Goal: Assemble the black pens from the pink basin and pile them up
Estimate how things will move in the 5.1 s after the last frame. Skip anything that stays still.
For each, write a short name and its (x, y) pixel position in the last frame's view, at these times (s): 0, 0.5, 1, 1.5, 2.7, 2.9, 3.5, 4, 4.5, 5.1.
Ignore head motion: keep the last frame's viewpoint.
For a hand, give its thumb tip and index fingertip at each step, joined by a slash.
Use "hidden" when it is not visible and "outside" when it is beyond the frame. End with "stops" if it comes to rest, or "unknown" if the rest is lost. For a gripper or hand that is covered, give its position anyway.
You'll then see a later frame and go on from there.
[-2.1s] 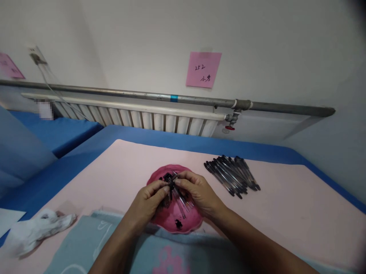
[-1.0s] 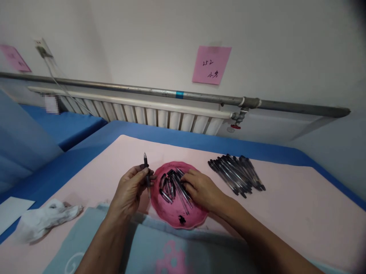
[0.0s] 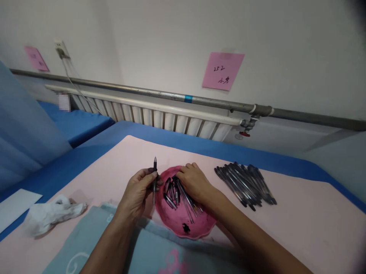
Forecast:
black gel pen: (154, 180) (155, 180) (164, 178) (163, 175) (165, 178) (164, 178) (155, 178) (159, 186) (176, 188) (176, 187)
black pen cap: hidden hidden hidden hidden hidden hidden hidden hidden (195, 167) (182, 176)
left hand: (161, 172)/(157, 172) (160, 171)/(157, 173) (165, 174)/(162, 170) (162, 174)/(160, 170) (167, 175)/(162, 174) (167, 175)/(162, 174) (159, 169)/(158, 168) (166, 172)/(167, 178) (181, 188)/(176, 197) (174, 183)/(177, 188)
right hand: (180, 177)/(179, 181) (181, 177)/(178, 181) (188, 178)/(187, 176) (190, 183)/(191, 181) (186, 188)/(184, 191) (185, 191)/(183, 191) (180, 191)/(175, 197) (181, 191)/(175, 188) (195, 168)/(197, 165) (178, 185)/(179, 180)

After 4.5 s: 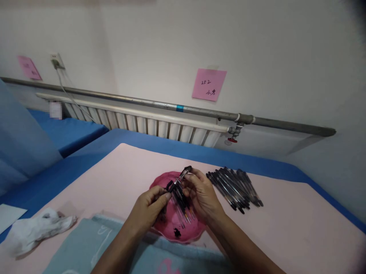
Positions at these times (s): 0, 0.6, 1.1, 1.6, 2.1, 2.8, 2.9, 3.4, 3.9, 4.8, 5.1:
black gel pen: (168, 195) (168, 193) (226, 169) hidden hidden hidden hidden hidden hidden hidden hidden
clear-barreled black pen: hidden hidden hidden hidden hidden (161, 192) (161, 193) (165, 200) (169, 199) (177, 197) (177, 200)
black pen cap: (185, 173) (174, 182) (220, 160) hidden hidden hidden hidden hidden hidden hidden hidden
black ink refill: hidden hidden hidden hidden hidden hidden hidden hidden (194, 172) (201, 172) (202, 172)
left hand: (172, 194)/(168, 203) (166, 189)/(169, 195) (161, 184)/(162, 183) (160, 183)/(162, 184) (160, 185)/(163, 187) (162, 184)/(163, 192) (161, 183)/(162, 192) (167, 187)/(171, 190) unknown
right hand: (185, 174)/(188, 171) (169, 191)/(171, 187) (227, 170)/(224, 166) (213, 177)/(209, 177) (189, 199)/(185, 197) (184, 195)/(181, 198) (188, 196)/(185, 199) (189, 194)/(185, 198) (188, 181)/(190, 182) (194, 178)/(194, 179) (195, 180)/(194, 178)

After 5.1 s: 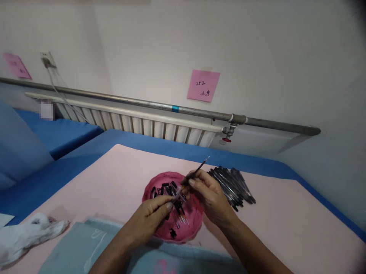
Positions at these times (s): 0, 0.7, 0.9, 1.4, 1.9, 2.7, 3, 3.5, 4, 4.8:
clear-barreled black pen: (173, 200) (170, 199) (162, 193) (155, 198) (158, 193) (154, 187) (154, 187) (154, 188) stops
black ink refill: (196, 172) (185, 180) (169, 176) hidden hidden hidden hidden hidden hidden hidden
left hand: (172, 203)/(181, 199) (171, 199)/(178, 200) (166, 192)/(168, 196) (161, 189)/(162, 190) (159, 187)/(160, 186) (152, 181)/(149, 179) (152, 180)/(149, 180) (152, 182)/(150, 182) stops
right hand: (189, 180)/(189, 178) (181, 187)/(178, 188) (190, 180)/(185, 183) (185, 191)/(184, 192) (186, 187)/(181, 187) (174, 199)/(169, 200) (174, 198)/(168, 197) (174, 197)/(170, 195) (170, 202)/(170, 203) (168, 204)/(170, 209)

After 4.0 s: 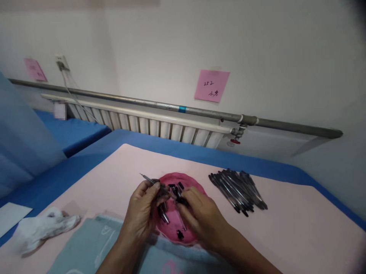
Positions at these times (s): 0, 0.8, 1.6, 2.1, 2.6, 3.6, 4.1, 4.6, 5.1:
clear-barreled black pen: (162, 190) (161, 190) (150, 194) (155, 196) (173, 194) (166, 200) (161, 196) (152, 192) (160, 197)
black pen grip section: hidden hidden hidden hidden (188, 172) (171, 190) (163, 184) (156, 177) hidden
left hand: (163, 183)/(159, 183) (163, 182)/(160, 184) (156, 178)/(159, 180) (162, 182)/(162, 189) (176, 194)/(177, 200) (168, 183)/(173, 210) (167, 184)/(167, 198) (157, 180)/(158, 188) (167, 186)/(162, 198)
right hand: (178, 204)/(178, 204) (176, 205)/(178, 211) (190, 188)/(188, 191) (182, 186)/(177, 187) (188, 173)/(190, 171) (173, 194)/(173, 179) (198, 178)/(196, 180) (192, 197)/(189, 201) (187, 191)/(186, 193)

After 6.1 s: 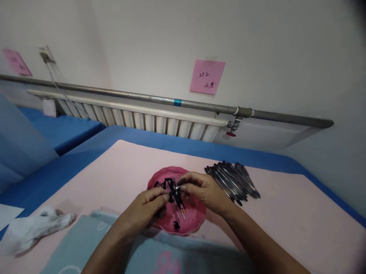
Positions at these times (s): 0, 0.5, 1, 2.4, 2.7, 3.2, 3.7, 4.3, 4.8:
clear-barreled black pen: (165, 196) (166, 196) (166, 197) (164, 197) (145, 180) (154, 188) (166, 188) (217, 169) (214, 189)
black pen cap: hidden hidden hidden hidden hidden (183, 173) (175, 180) (210, 163) (202, 178)
left hand: (171, 192)/(167, 204) (172, 192)/(167, 204) (172, 192)/(166, 203) (168, 196)/(169, 204) (151, 179)/(153, 187) (158, 186)/(160, 195) (163, 184)/(166, 195) (161, 180)/(165, 190) (162, 183)/(165, 190)
right hand: (181, 186)/(180, 184) (176, 188)/(176, 189) (176, 187)/(176, 188) (174, 189)/(176, 193) (164, 201)/(163, 203) (175, 180)/(177, 179) (171, 182)/(172, 184) (215, 168)/(213, 171) (184, 189)/(180, 190)

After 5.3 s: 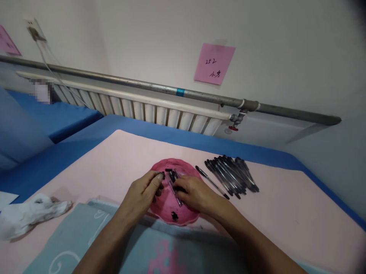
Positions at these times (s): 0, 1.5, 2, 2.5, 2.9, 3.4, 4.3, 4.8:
crumpled white tissue: (33, 215) (3, 218) (114, 208) (189, 209) (184, 208) (182, 217) (176, 200) (177, 214)
left hand: (162, 175)/(165, 184) (56, 201)/(59, 195) (111, 201)/(112, 191) (182, 211)/(185, 219) (188, 226)/(183, 228) (182, 230)/(177, 234) (169, 188)/(168, 185) (171, 210)/(173, 216)
right hand: (179, 191)/(175, 194) (203, 222)/(198, 213) (203, 222)/(192, 208) (195, 220)/(188, 213) (194, 221)/(189, 221) (193, 225)/(189, 220) (191, 221)/(186, 214) (192, 220)/(187, 214)

